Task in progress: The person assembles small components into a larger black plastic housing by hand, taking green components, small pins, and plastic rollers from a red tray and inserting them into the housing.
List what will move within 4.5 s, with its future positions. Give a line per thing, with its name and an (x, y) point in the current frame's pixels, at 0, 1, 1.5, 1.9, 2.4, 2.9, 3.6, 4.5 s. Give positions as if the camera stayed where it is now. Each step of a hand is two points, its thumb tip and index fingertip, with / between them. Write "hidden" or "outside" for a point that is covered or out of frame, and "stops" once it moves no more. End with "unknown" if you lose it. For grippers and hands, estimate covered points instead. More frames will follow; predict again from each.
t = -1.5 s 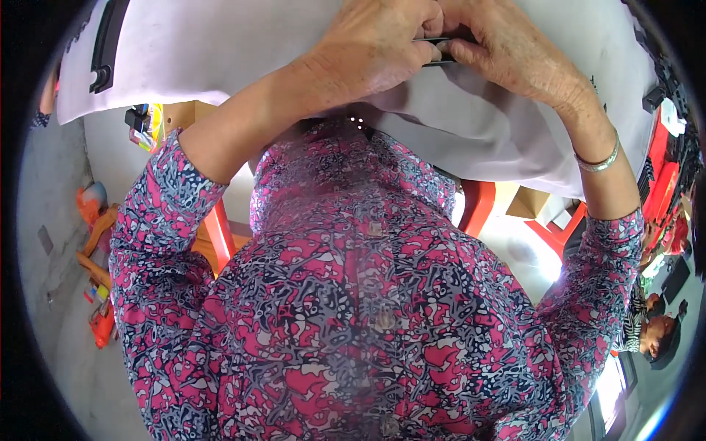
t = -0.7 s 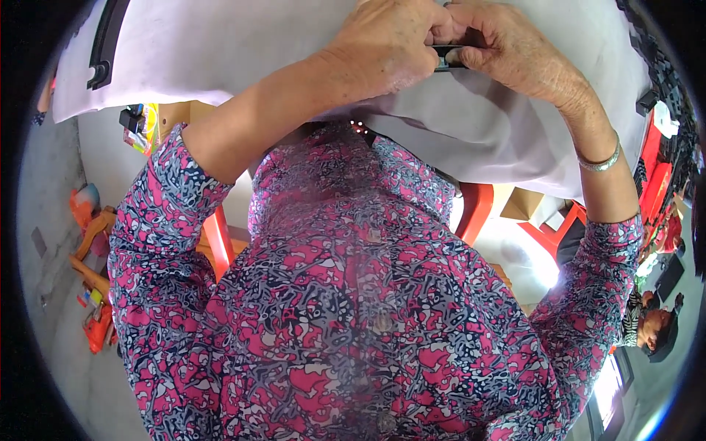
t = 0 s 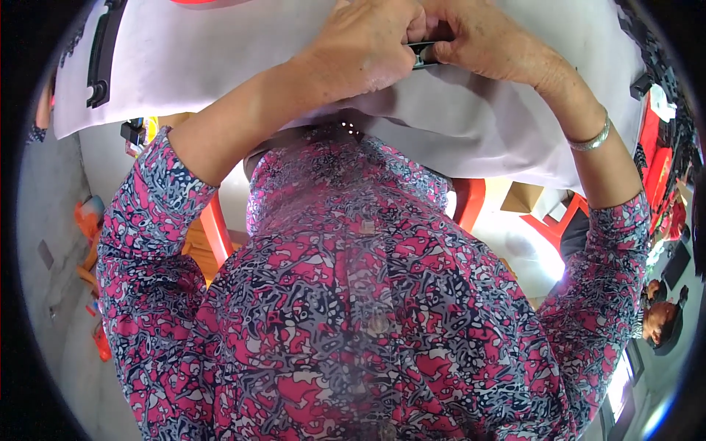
long black plastic housing: (422, 55) (425, 61) (429, 34) (403, 51) (418, 48) (422, 51) (420, 47) (424, 1)
left hand: (402, 51)/(400, 44) (396, 52)/(407, 36) (418, 34)/(407, 24) (386, 62)/(376, 26) (374, 65)/(389, 30) unknown
right hand: (429, 60)/(414, 53) (430, 57)/(420, 38) (446, 32)/(423, 21) (477, 29)/(479, 18) (438, 82)/(440, 49) (436, 78)/(438, 51) (441, 74)/(449, 51) (404, 30)/(406, 1)

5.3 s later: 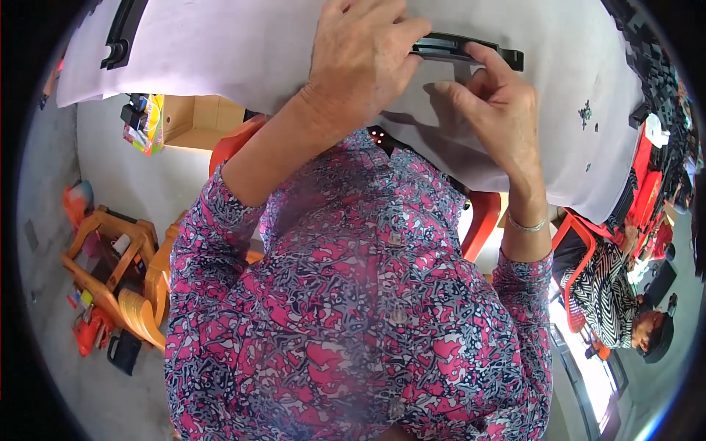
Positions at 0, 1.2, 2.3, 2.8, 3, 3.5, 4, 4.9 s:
long black plastic housing: (439, 46) (284, 23) (120, 28) (127, 17) stops
left hand: (409, 56)/(421, 32) (245, 69)/(222, 32) (86, 54)/(76, 79) (74, 64)/(87, 65) (78, 57)/(88, 62) (166, 27)/(152, 18) (243, 13)/(239, 10) (220, 39)/(218, 34)
right hand: (442, 87)/(461, 52) (482, 77)/(485, 63) (456, 87)/(461, 78) (458, 87)/(460, 78) (456, 90)/(458, 80) (466, 76)/(467, 67) (573, 19)/(578, 14) unknown

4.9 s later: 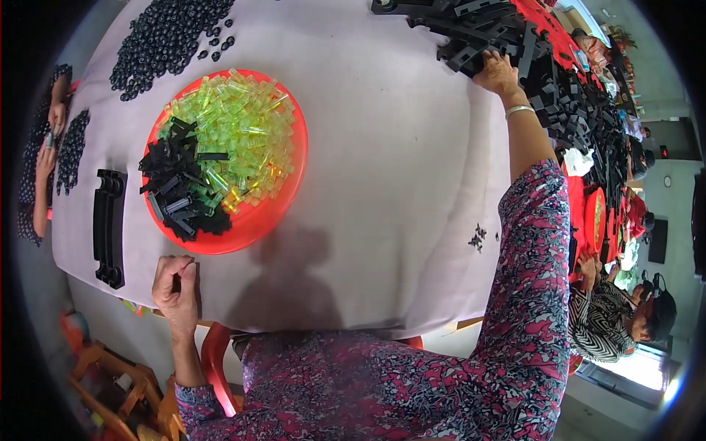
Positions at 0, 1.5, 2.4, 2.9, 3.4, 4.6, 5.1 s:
long black plastic housing: hidden (454, 115) (505, 83) (318, 228) (306, 250) (325, 292) (309, 266)
bunch of black plastic housings: (477, 50) (362, 144) stops
left hand: (190, 265)/(188, 263) (196, 241)/(195, 238) (198, 226)/(195, 220) (276, 279)/(229, 238) (282, 268)/(269, 250) (322, 321)/(306, 304) (293, 273)/(282, 253)
right hand: (477, 77)/(481, 49) (456, 118)/(444, 100) (523, 101)/(521, 94) (349, 244)/(345, 225) (339, 250)/(333, 233) (347, 298)/(340, 276) (323, 171)/(320, 154)

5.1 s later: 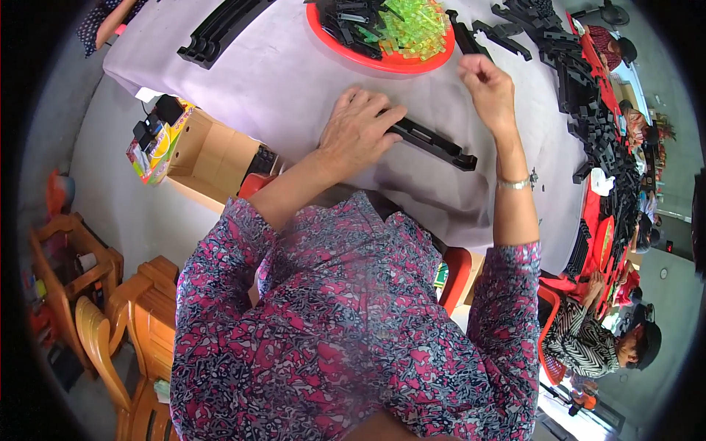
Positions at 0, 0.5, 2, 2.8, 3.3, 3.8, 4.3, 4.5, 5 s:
green translucent vial: hidden (443, 40) (420, 132) (420, 130) (423, 132) (425, 133) (418, 132) stops
left hand: (392, 140)/(402, 110) (396, 144)/(403, 115) (403, 142)/(411, 118) (404, 142)/(411, 118) (423, 125)/(422, 120) (410, 122)/(409, 120) (407, 124)/(407, 121) (404, 126)/(408, 123) (399, 123)/(407, 123)
right hand: (453, 74)/(454, 64) (442, 49)/(439, 41) (437, 140)/(434, 131) (436, 137)/(435, 128) (435, 132)/(434, 122) (460, 131)/(456, 126) (424, 159)/(430, 135) (418, 165)/(429, 139) (422, 163)/(424, 136)

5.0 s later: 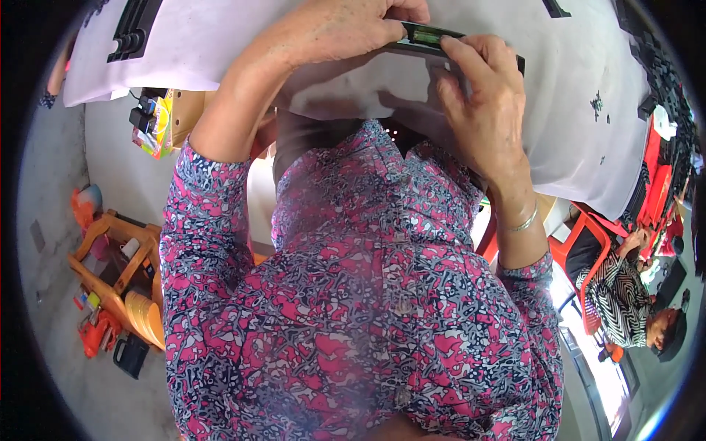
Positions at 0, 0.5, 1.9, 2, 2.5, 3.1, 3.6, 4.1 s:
long black plastic housing: (426, 40) (436, 43) (434, 52) (432, 52) (428, 49) (437, 51) stops
green translucent vial: (426, 36) (438, 39) (438, 46) (441, 47) (441, 45) (438, 46) (440, 44) (443, 42)
left hand: (400, 29)/(413, 27) (421, 31)/(428, 27) (446, 37)/(441, 29) (436, 40)/(423, 36) (426, 38)/(417, 39) (426, 46)/(433, 39) (429, 49)/(440, 42) (429, 37)/(445, 25)
right hand: (446, 79)/(442, 43) (457, 81)/(454, 47) (463, 73)/(459, 54) (461, 72)/(455, 53) (469, 70)/(461, 56) (457, 72)/(456, 54) (458, 69)/(456, 53) (455, 64)/(458, 57)

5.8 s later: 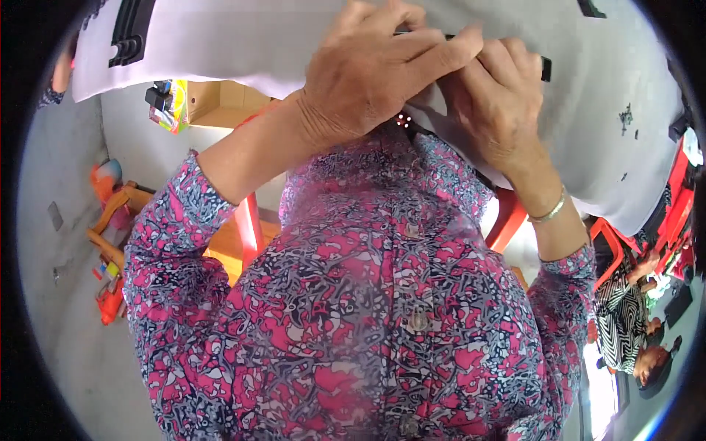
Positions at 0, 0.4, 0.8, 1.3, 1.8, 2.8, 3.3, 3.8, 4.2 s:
long black plastic housing: (450, 41) (453, 36) (458, 39) (450, 40) (453, 43) (462, 46) (462, 49) (450, 34) (442, 37)
left hand: (435, 47)/(480, 44) (421, 52)/outside (421, 59)/(418, 7) (397, 43)/outside (419, 34)/outside (455, 25)/(442, 21) (455, 24)/(454, 15) (442, 20)/(437, 9) (440, 24)/(432, 11)
right hand: (452, 77)/(447, 56) (530, 76)/(543, 56) (513, 59)/(535, 29) (495, 90)/(511, 68) (506, 71)/(513, 53) (476, 33)/(493, 38) (472, 35)/(479, 36) (460, 20)/(461, 19) (446, 23)/(452, 21)

